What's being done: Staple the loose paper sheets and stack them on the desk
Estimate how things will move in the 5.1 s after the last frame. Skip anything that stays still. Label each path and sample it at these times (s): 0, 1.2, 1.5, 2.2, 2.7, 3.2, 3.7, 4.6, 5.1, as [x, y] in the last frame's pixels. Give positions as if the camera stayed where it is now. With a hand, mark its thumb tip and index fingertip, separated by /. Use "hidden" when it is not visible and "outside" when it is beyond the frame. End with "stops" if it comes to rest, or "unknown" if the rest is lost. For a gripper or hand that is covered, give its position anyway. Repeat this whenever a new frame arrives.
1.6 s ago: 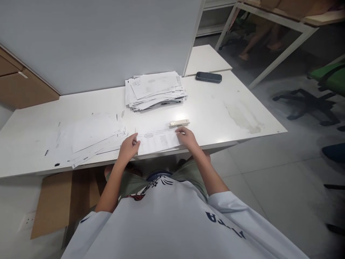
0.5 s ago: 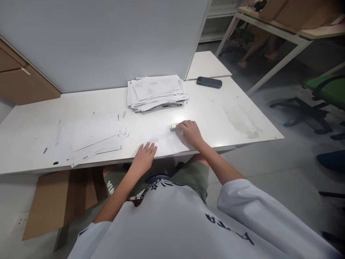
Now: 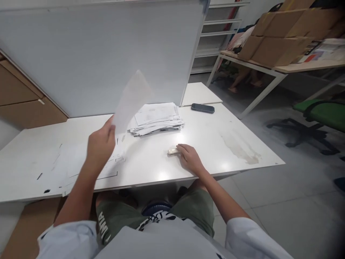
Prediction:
paper set with oval stamp: [131, 101] [158, 115] stops
blank white paper set: hidden [118, 171] [125, 178] [154, 162] [134, 173] [148, 167] [150, 166] [152, 164] [154, 163]
left hand: [114, 127]/[116, 119] [128, 186]/[126, 173] [110, 187]/[102, 176] [98, 195]/[105, 195] [115, 192]/[116, 192] [126, 180]/[128, 175] [131, 180]/[130, 173] [133, 170]/[130, 166] [137, 171]/[134, 165]
right hand: [183, 154]/[175, 146] [182, 173]/[177, 172] [150, 207]/[146, 205] [158, 178]/[152, 178] [155, 170]/[150, 156] [160, 162]/[162, 152] [168, 173]/[168, 168] [179, 161]/[177, 150] [179, 161]/[177, 150]

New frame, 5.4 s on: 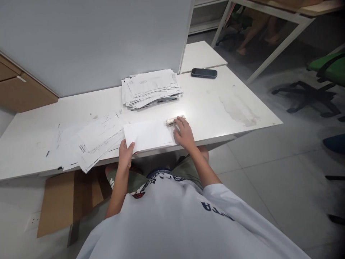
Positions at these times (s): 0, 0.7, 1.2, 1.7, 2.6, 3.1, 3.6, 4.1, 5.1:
blank white paper set: [150, 135] [153, 134] [155, 134] [154, 118] [151, 87] stops
lightly printed paper set: hidden hidden hidden hidden [115, 138] [133, 150] [146, 154] [144, 150] [131, 156]
right hand: [175, 130]/[173, 120] [176, 131]/[172, 120] [178, 129]/[168, 123] [174, 122]/[167, 123] [180, 124]/[176, 123] [143, 166]/[141, 169] [144, 175]/[143, 164] [153, 168]/[150, 168] [152, 151]/[152, 144]

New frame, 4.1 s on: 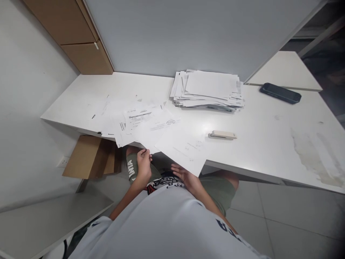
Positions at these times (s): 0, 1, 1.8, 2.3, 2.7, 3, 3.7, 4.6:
lightly printed paper set: [177, 146] [162, 146] [199, 151] [209, 154] [190, 142] [178, 136] [191, 138] [200, 78]
left hand: [149, 148]/[146, 151] [146, 167]/[146, 167] [177, 169]/[185, 170] [183, 156]/[183, 149] [168, 144]/[170, 140] [161, 135]/[160, 128] [175, 140]/[173, 127] [177, 87]/[181, 75]
right hand: [179, 167]/[175, 166] [186, 152]/[187, 144] [200, 146]/[200, 138] [229, 159]/[230, 157] [211, 151]/[216, 142] [204, 142]/[205, 133] [212, 142]/[214, 130] [212, 139]/[213, 128]

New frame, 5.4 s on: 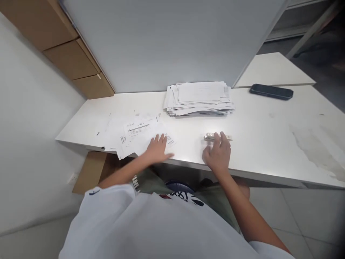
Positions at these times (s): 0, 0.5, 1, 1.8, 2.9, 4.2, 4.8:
paper set with small text blocks: [156, 144] [154, 161] [144, 151] [72, 145] [176, 162] [194, 149] [186, 147]
paper sheet with grey text box: hidden hidden hidden [157, 131] [151, 126] stops
left hand: [171, 150]/[167, 135] [154, 172]/[162, 164] [145, 161]/[151, 155] [82, 165]/[61, 170] [158, 162]/[163, 162] [172, 150]/[163, 136] [166, 151]/[161, 141]
right hand: [209, 147]/[215, 133] [195, 167]/[192, 164] [185, 161]/[183, 162] [174, 138]/[176, 134] [201, 157]/[199, 156] [219, 151]/[218, 156] [208, 154]/[209, 146]

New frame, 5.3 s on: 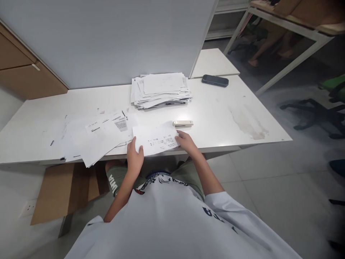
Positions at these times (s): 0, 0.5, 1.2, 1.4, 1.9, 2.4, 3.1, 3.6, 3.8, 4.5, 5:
cream stapler: [183, 124] [183, 124] [183, 124] [183, 124] [183, 125] [180, 125] [178, 123] [176, 121] [175, 121] [178, 124] [180, 125]
paper set with small text blocks: [156, 138] [154, 135] [162, 137] [162, 136] [161, 138] [165, 139] [111, 24] [161, 80] [161, 80] [165, 85] [165, 85]
paper sheet with grey text box: [120, 124] [120, 124] [120, 124] [120, 124] [120, 124] [120, 124] [120, 124] [120, 124] [120, 124] [120, 124] [135, 145]
blank white paper sheet: [101, 143] [101, 143] [101, 143] [101, 143] [101, 143] [101, 143] [101, 143] [101, 143] [101, 143] [101, 143] [108, 150]
left hand: [141, 146]/[137, 136] [142, 142]/[139, 135] [153, 152]/[147, 135] [153, 150]/[148, 136] [153, 154]/[154, 140] [150, 154]/[156, 147] [115, 55]/[116, 49] [142, 82]/[152, 84] [141, 83]/[150, 84] [127, 158]/[125, 145] [126, 161]/[133, 154]
right hand: [176, 137]/[172, 131] [176, 135]/[172, 131] [179, 137]/[179, 126] [180, 135]/[181, 127] [178, 132]/[176, 125] [183, 127]/[178, 128] [181, 120]/[176, 118] [178, 118]/[173, 115] [178, 118]/[173, 115] [179, 121]/[175, 119] [180, 122]/[177, 121]

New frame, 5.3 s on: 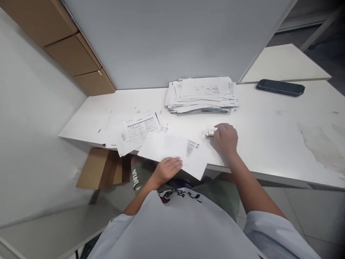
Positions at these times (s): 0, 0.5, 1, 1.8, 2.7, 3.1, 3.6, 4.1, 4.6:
paper sheet with grey text box: [188, 153] [182, 148] [180, 151] [183, 150] [183, 152] [184, 147] [187, 137] [187, 138] [193, 140]
blank white paper sheet: [163, 149] [161, 146] [156, 147] [177, 147] [179, 151] [182, 147] [187, 137] [187, 138] [191, 139]
left hand: [177, 168]/[184, 166] [158, 158]/[169, 151] [154, 158]/[162, 145] [171, 162]/[185, 158] [167, 159]/[176, 153] [164, 153]/[176, 143] [174, 148]/[186, 140] [179, 150]/[188, 143] [185, 153]/[192, 145]
right hand: [218, 131]/[213, 129] [220, 129]/[215, 127] [196, 169]/[194, 169] [197, 165]/[195, 169] [195, 163]/[198, 170] [197, 156]/[201, 164] [206, 139]/[208, 141] [211, 145]/[205, 142] [217, 147]/[211, 142]

